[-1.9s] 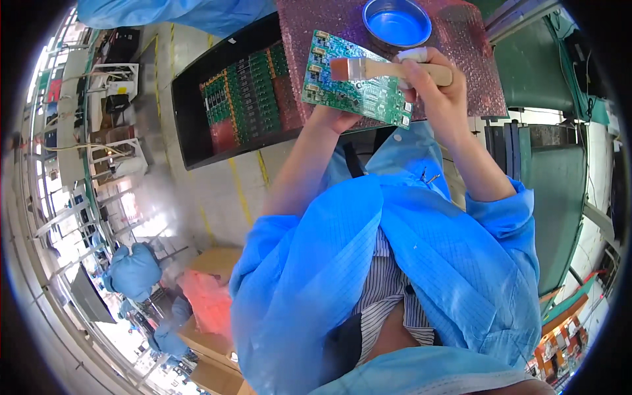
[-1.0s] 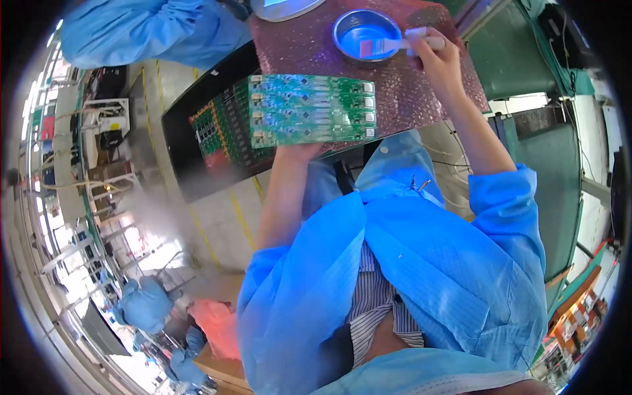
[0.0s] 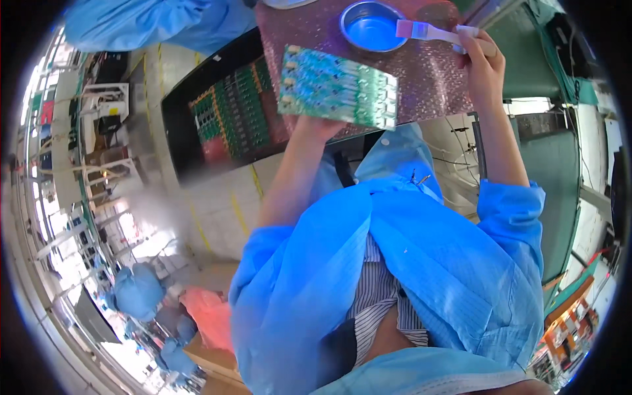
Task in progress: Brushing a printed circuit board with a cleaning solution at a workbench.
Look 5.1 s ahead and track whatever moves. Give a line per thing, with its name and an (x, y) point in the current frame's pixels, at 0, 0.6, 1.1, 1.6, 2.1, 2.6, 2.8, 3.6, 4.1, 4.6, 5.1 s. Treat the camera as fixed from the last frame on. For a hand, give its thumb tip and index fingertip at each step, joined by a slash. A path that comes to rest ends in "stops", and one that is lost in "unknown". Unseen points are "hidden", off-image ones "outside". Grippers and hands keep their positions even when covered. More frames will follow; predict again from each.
wooden-handled flat brush: (446, 37) (343, 110) (340, 116) (364, 106) (372, 52) (372, 35) (353, 47) (363, 50) (330, 72) (357, 35) (343, 10)
green circuit board panel: (339, 88) (338, 82) (334, 83) (331, 90) (320, 84) (319, 85) (315, 83) (283, 64) (272, 62) (267, 65) (271, 68)
left hand: (323, 82)/(341, 78) (336, 78)/(354, 77) (333, 79)/(356, 76) (323, 85)/(342, 82) (307, 75)/(327, 70) (303, 66)/(323, 62) (293, 66)/(316, 60) (270, 55)/(287, 48) (259, 54)/(276, 47) (260, 51)/(275, 41) (261, 49)/(280, 39)
right hand: (461, 36)/(455, 32) (361, 121)/(355, 107) (356, 123)/(348, 109) (383, 100)/(374, 95) (384, 46)/(375, 44) (377, 29)/(368, 28) (373, 36)/(363, 34) (372, 44)/(362, 44) (351, 60)/(340, 56) (370, 31)/(357, 32) (342, 8)/(336, 7)

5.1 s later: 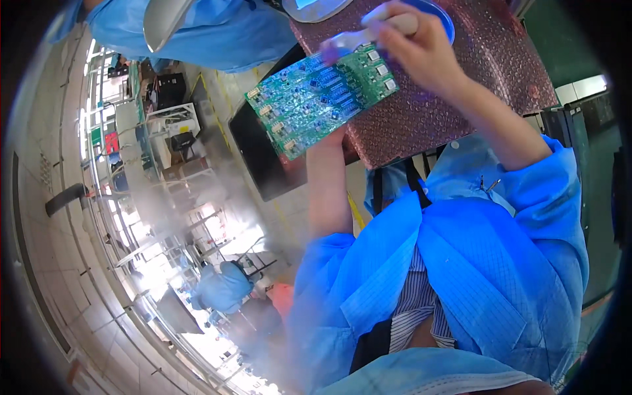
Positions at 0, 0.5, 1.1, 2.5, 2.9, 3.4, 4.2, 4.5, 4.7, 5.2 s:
wooden-handled flat brush: (369, 36) (340, 55) (363, 84) (333, 96) (353, 75) (336, 99) (341, 124) (346, 114) (350, 92) (331, 101)
green circuit board panel: (321, 99) (319, 105) (300, 104) (311, 117) (296, 127) (293, 124) (285, 126) (292, 130) (302, 131) (304, 134)
left hand: (304, 82)/(320, 66) (300, 89)/(313, 75) (287, 94)/(302, 78) (289, 107)/(301, 89) (275, 119)/(286, 98) (274, 122)/(284, 103) (271, 124)/(282, 102) (276, 124)/(287, 104) (280, 123)/(293, 102) (279, 129)/(296, 105)
right hand: (367, 35)/(361, 32) (353, 52)/(343, 44) (366, 85)/(357, 76) (348, 76)/(337, 71) (351, 68)/(341, 62) (343, 86)/(335, 79) (353, 109)/(345, 105) (357, 105)/(351, 99) (352, 95)/(342, 89) (343, 83)/(333, 77)

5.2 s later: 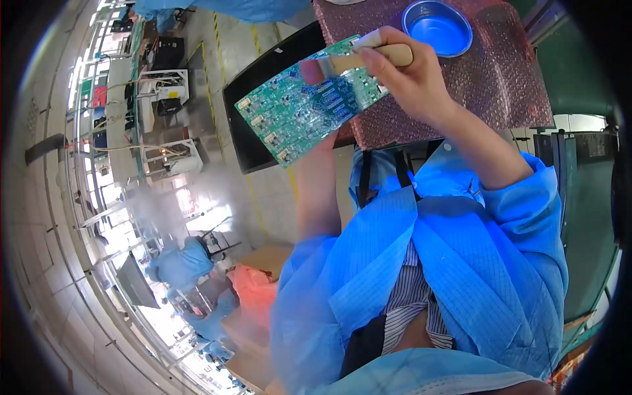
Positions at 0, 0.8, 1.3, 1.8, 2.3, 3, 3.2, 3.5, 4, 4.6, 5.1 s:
wooden-handled flat brush: (357, 61) (371, 91) (373, 68) (368, 43) (372, 53) (476, 32) (474, 37) (474, 38) (510, 39) (432, 50) (438, 103)
green circuit board panel: (310, 99) (291, 106) (291, 103) (301, 106) (296, 111) (302, 111) (318, 104) (326, 100) (340, 93) (341, 98) (333, 95)
left hand: (286, 88)/(310, 69) (274, 103)/(289, 85) (273, 102)/(287, 81) (276, 104)/(293, 80) (268, 106)/(288, 79) (280, 111)/(293, 91) (295, 107)/(308, 90) unknown
right hand: (373, 46)/(364, 40) (385, 77)/(376, 71) (387, 56)/(375, 51) (380, 33)/(372, 31) (378, 48)/(370, 43) (485, 28)/(481, 27) (480, 31)/(478, 32) (480, 31)/(479, 33) (523, 37)/(517, 31) (442, 54)/(438, 44) (448, 103)/(443, 96)

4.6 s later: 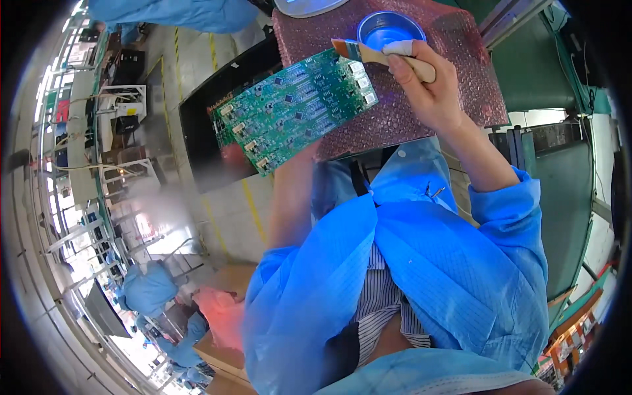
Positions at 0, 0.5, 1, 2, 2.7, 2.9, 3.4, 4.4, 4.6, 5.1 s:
wooden-handled flat brush: (384, 58) (390, 109) (381, 106) (358, 58) (378, 113) (403, 106) (531, 126) (550, 145) (532, 114) (457, 52)
green circuit board panel: (294, 110) (287, 108) (280, 109) (283, 117) (277, 113) (284, 106) (427, 98) (512, 33) stops
left hand: (282, 100)/(298, 87) (267, 99)/(289, 84) (261, 103)/(285, 82) (261, 111)/(282, 87) (251, 108)/(273, 84) (268, 101)/(286, 83) (406, 73)/(432, 73) (479, 120)/(485, 126) (364, 119)/(365, 129) (282, 102)/(280, 92)
right hand: (394, 61)/(390, 52) (401, 108)/(396, 102) (393, 103)/(387, 97) (372, 58)/(365, 52) (393, 103)/(386, 102) (415, 100)/(407, 98) (546, 137)/(541, 132) (565, 158)/(561, 152) (551, 127)/(544, 121) (484, 52)/(476, 51)

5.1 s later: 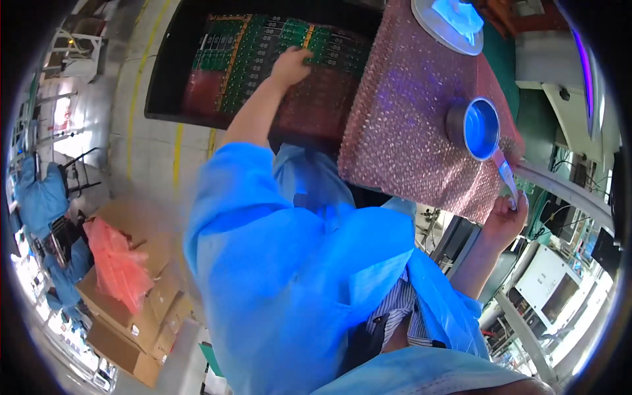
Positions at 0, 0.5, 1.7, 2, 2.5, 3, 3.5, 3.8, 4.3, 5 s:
wooden-handled flat brush: (510, 181) (510, 185) (488, 153) (487, 148) (508, 168) (515, 177) (488, 191) (487, 194) (491, 199) (493, 186)
green circuit board panel: (331, 51) (342, 51) (243, 115) (300, 154) (401, 163) (422, 162) (430, 173) (427, 172) (428, 171) (407, 149)
left hand: (309, 67)/(313, 56) (338, 65)/(347, 67) (221, 105)/(240, 86) (267, 142)/(295, 116) (387, 138)/(407, 140) (413, 144)/(425, 147) (436, 149)/(446, 155) (432, 153)/(440, 155) (422, 151)/(432, 151) (397, 127)/(410, 134)
right hand: (525, 201)/(521, 193) (528, 199)/(524, 193) (500, 157)/(496, 155) (497, 152)/(493, 148) (518, 174)/(515, 168) (523, 187)/(521, 178) (494, 204)/(495, 187) (493, 205)/(492, 189) (499, 204)/(494, 190) (503, 193)/(496, 181)

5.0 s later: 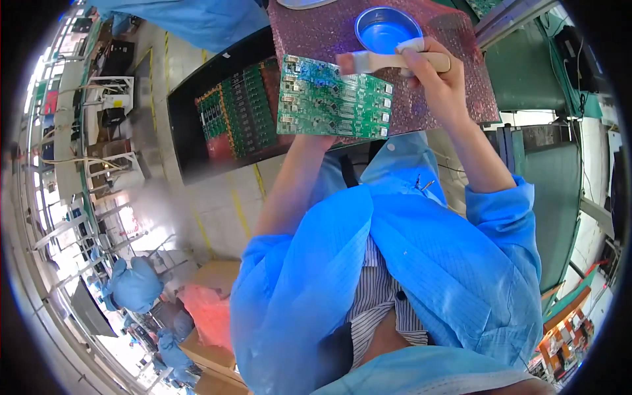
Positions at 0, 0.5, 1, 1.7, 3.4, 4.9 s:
wooden-handled flat brush: (393, 61) (386, 70) (425, 40) (451, 42) (390, 81) (375, 88)
green circuit board panel: (334, 99) (320, 95) (311, 110) (330, 104) (344, 94) (309, 98)
left hand: (320, 89)/(338, 86) (304, 83)/(322, 78) (289, 102)/(306, 95) (310, 96)/(332, 90) (330, 85)/(348, 83) (288, 86)/(305, 78)
right hand: (406, 57)/(397, 55) (391, 66)/(382, 62) (434, 33)/(429, 34) (462, 36)/(457, 35) (402, 74)/(391, 71) (386, 76)/(377, 78)

